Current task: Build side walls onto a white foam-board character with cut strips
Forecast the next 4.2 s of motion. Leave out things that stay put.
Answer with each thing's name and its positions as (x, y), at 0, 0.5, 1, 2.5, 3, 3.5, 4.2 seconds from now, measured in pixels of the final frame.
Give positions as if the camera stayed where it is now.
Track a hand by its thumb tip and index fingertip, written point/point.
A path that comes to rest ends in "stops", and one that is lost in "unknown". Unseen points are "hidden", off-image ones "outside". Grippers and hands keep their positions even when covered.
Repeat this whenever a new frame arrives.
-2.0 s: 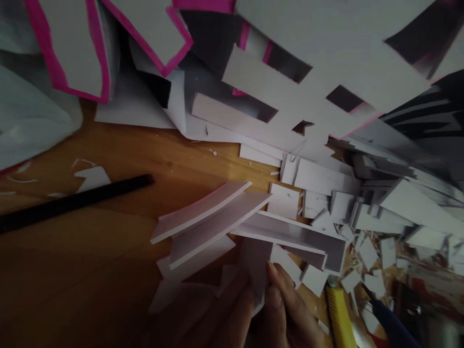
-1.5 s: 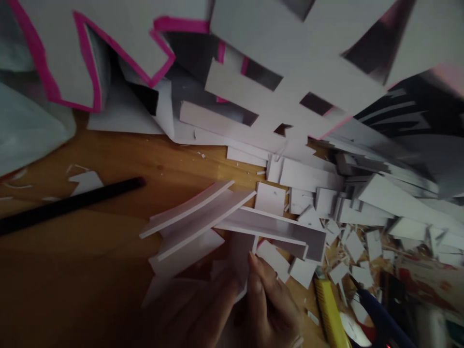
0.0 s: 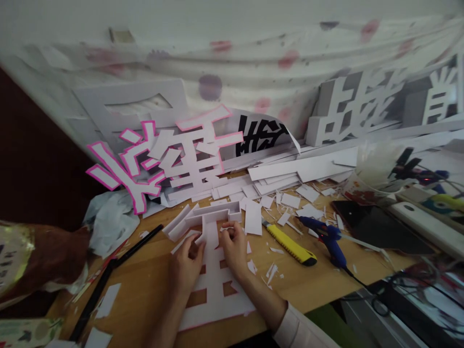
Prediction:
white foam-board character with side walls: (212, 259) (213, 258) (213, 258) (213, 262) (214, 261) (215, 272) (216, 270)
left hand: (202, 242)/(199, 236) (198, 244)/(198, 238) (200, 241)/(200, 239) (179, 236)/(173, 224) (167, 245)/(162, 243) (180, 288)/(159, 283) (197, 244)/(203, 244)
right hand: (224, 232)/(223, 229) (224, 231)/(222, 230) (223, 232)/(221, 230) (220, 238)/(217, 234) (233, 275)/(226, 267) (213, 257)/(210, 251) (212, 272)/(200, 255)

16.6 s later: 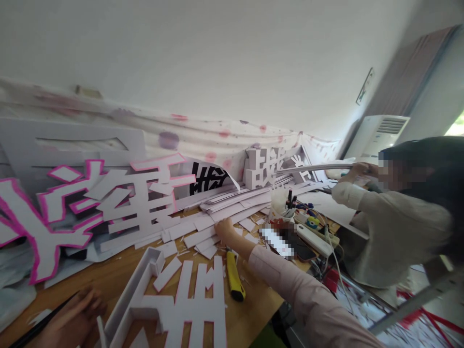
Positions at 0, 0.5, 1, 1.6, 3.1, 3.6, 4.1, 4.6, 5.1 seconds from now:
white foam-board character with side walls: (170, 304) (170, 304) (164, 316) (168, 316) (172, 312) (172, 313) (171, 310) (169, 309) (176, 308)

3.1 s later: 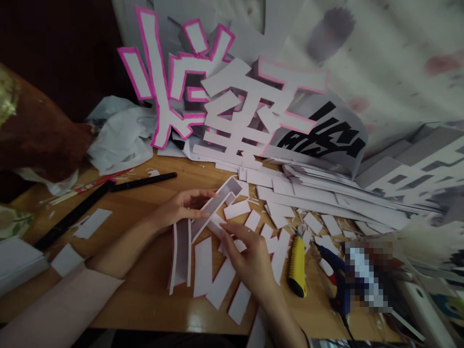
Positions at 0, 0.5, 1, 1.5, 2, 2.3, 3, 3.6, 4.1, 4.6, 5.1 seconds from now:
white foam-board character with side walls: (226, 240) (225, 239) (225, 236) (225, 237) (232, 242) (226, 236) (225, 237) (243, 249) stops
blue hot glue gun: (342, 276) (342, 276) (342, 276) (342, 276) (342, 276) (342, 276) (370, 299) (301, 339) (265, 305) (260, 299) (262, 302)
left hand: (209, 216)/(216, 197) (209, 218)/(217, 198) (207, 218)/(217, 196) (207, 216)/(217, 193) (207, 215)/(214, 194) (208, 213)/(212, 193) (225, 224)/(223, 196) (234, 210)/(232, 212) (222, 187)/(215, 193) stops
right hand: (224, 232)/(217, 227) (218, 230)/(222, 236) (217, 227)/(221, 237) (215, 226)/(216, 233) (258, 243)/(260, 254) (332, 290)/(332, 317) (355, 293)/(349, 294) (283, 338)/(287, 346) (251, 295)/(260, 310) (249, 293)/(257, 308) (249, 294)/(261, 314)

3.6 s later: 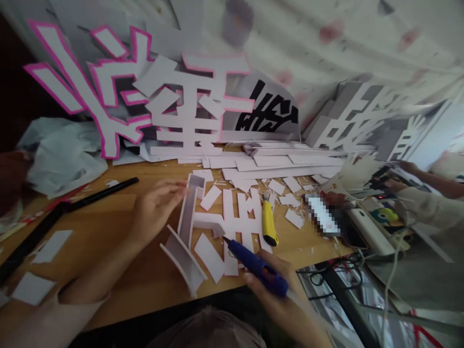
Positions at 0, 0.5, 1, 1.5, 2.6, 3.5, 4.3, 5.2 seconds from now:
blue hot glue gun: (261, 269) (233, 255) (229, 252) (230, 254) (234, 259) (236, 259) (296, 217) (305, 226)
left hand: (186, 189)/(190, 192) (183, 177)/(178, 184) (184, 177)/(180, 184) (185, 177)/(181, 185) (184, 177)/(181, 184) (182, 176)/(182, 184) (187, 180)/(175, 194) (207, 222)/(214, 220)
right hand: (244, 270)/(252, 277) (223, 254)/(233, 263) (222, 254)/(230, 263) (222, 254)/(233, 265) (222, 260)/(237, 273) (222, 259)/(237, 273) (290, 212)/(287, 217) (227, 236)/(231, 240)

